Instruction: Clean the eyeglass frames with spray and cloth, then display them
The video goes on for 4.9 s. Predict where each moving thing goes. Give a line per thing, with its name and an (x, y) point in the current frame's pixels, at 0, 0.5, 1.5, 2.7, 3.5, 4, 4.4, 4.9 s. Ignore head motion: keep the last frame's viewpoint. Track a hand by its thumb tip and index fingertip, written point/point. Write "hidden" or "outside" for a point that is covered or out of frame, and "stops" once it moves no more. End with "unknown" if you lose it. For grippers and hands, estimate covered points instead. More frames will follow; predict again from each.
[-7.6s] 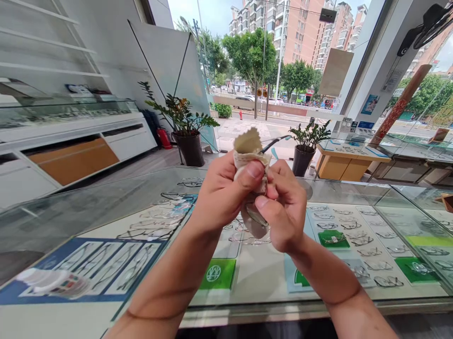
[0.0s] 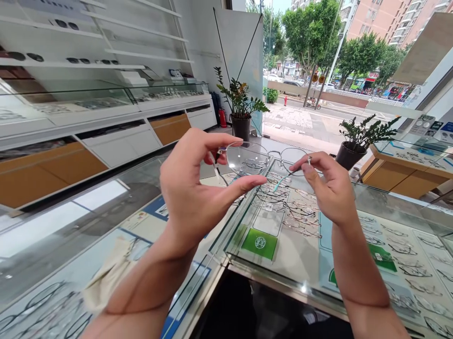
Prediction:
silver eyeglasses with teal tips: (270, 159) (278, 153) (278, 150) (279, 151) (283, 152) (278, 150) (279, 151) (283, 152)
left hand: (260, 172)/(240, 141) (264, 164)/(251, 140) (268, 160)/(236, 125) (270, 163)/(238, 134) (274, 165)/(245, 125) (270, 163)/(235, 129) (272, 166)/(239, 128) (276, 168)/(243, 130)
right hand: (303, 163)/(297, 168) (318, 161)/(315, 161) (319, 158)/(313, 155) (321, 159)/(317, 158) (328, 162)/(326, 158) (324, 154)/(317, 151) (324, 154)/(320, 153) (325, 157)/(321, 151)

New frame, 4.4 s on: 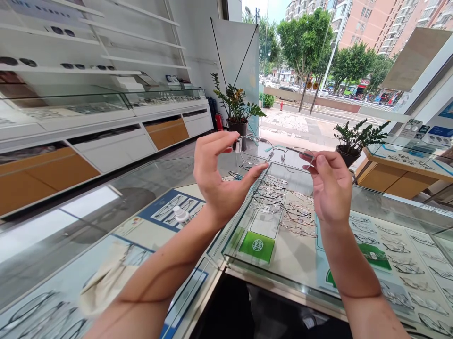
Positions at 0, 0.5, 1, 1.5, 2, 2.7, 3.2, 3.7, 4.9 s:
silver eyeglasses with teal tips: (275, 153) (278, 155) (272, 156) (283, 170) (287, 177) (294, 166) (310, 154) (281, 160) (252, 161)
left hand: (268, 168)/(237, 133) (272, 170)/(241, 135) (261, 163)/(238, 138) (264, 160)/(264, 154) (269, 164)/(275, 163) (276, 163)/(281, 178) (296, 216)/(272, 229) (292, 251)/(275, 250) (298, 252)/(283, 251)
right hand: (316, 156)/(313, 155) (317, 159)/(314, 153) (311, 161)/(311, 156) (292, 176)/(288, 164) (286, 187)/(281, 181) (288, 179)/(287, 176) (304, 169)/(303, 167) (283, 170)/(284, 168) (251, 163)/(255, 165)

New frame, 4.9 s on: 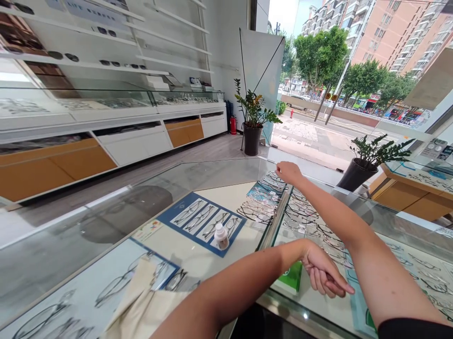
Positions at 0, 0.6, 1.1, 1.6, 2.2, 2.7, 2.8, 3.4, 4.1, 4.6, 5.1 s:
dark thin-rimmed eyeglasses: hidden hidden (284, 170) (352, 229) (322, 292) (313, 298) (312, 300) outside outside outside outside
left hand: (352, 291)/(324, 283) (344, 293)/(319, 276) (336, 275)/(317, 266) (332, 255)/(315, 245) (325, 300)/(314, 289) (321, 316)/(306, 296) (320, 315)/(306, 295) (318, 327)/(308, 303) outside outside (342, 326)/(322, 315)
right hand: (275, 173)/(277, 174) (274, 178)/(277, 174) (290, 173)/(289, 174) (350, 224)/(348, 221) (330, 298)/(318, 290) (319, 306)/(307, 293) (319, 307)/(306, 296) outside outside outside outside

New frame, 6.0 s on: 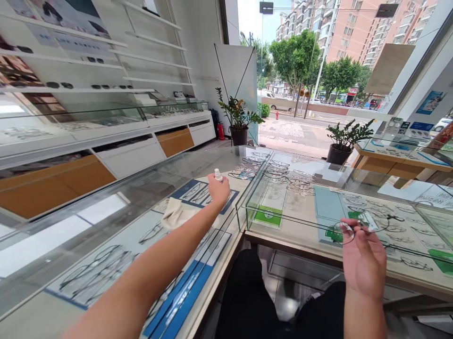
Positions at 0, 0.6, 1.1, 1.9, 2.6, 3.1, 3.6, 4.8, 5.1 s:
beige cleaning cloth: (177, 213) (177, 213) (177, 213) (177, 213) (177, 213) (177, 213) (171, 216) (182, 216) (267, 233)
dark thin-rimmed eyeglasses: (356, 228) (310, 216) (288, 217) (298, 215) (303, 216) (310, 218) (323, 220) (309, 223) (295, 205)
small white spray bottle: (219, 182) (267, 199) (272, 209) (279, 219) (238, 177) (217, 177) stops
left hand: (226, 178)/(218, 174) (264, 174)/(269, 201) (281, 197)/(273, 215) (291, 219)/(274, 225) (244, 177)/(241, 177) (224, 176)/(218, 172) (187, 198)/(175, 198) (199, 177)/(194, 182) (259, 190)/(249, 195)
right hand: (357, 230)/(355, 229) (310, 215)/(308, 217) (289, 217)/(287, 220) (300, 212)/(297, 215) (305, 214)/(302, 217) (314, 217)/(310, 219) (325, 219)/(322, 219) (312, 222)/(308, 221) (299, 206)/(295, 206)

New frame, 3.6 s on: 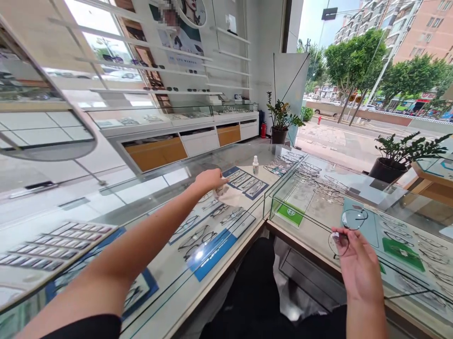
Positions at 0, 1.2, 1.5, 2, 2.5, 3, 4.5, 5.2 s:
beige cleaning cloth: (219, 187) (226, 187) (288, 208) (301, 216) (297, 220) (299, 222) (301, 226) (296, 218)
dark thin-rimmed eyeglasses: (346, 231) (329, 228) (318, 205) (321, 201) (311, 201) (309, 206) (310, 209) (315, 223)
left hand: (229, 179)/(222, 177) (242, 164)/(238, 167) (288, 183)/(278, 187) (296, 207)/(293, 214) (303, 214)/(301, 220) (305, 226)/(307, 223) (307, 229)/(299, 231) (295, 194)/(299, 208)
right hand: (348, 230)/(346, 230) (333, 227)/(329, 227) (322, 206)/(318, 207) (319, 200)/(316, 203) (309, 203)/(306, 207) (308, 209)/(307, 211) (311, 212)/(309, 218) (318, 220)/(314, 226)

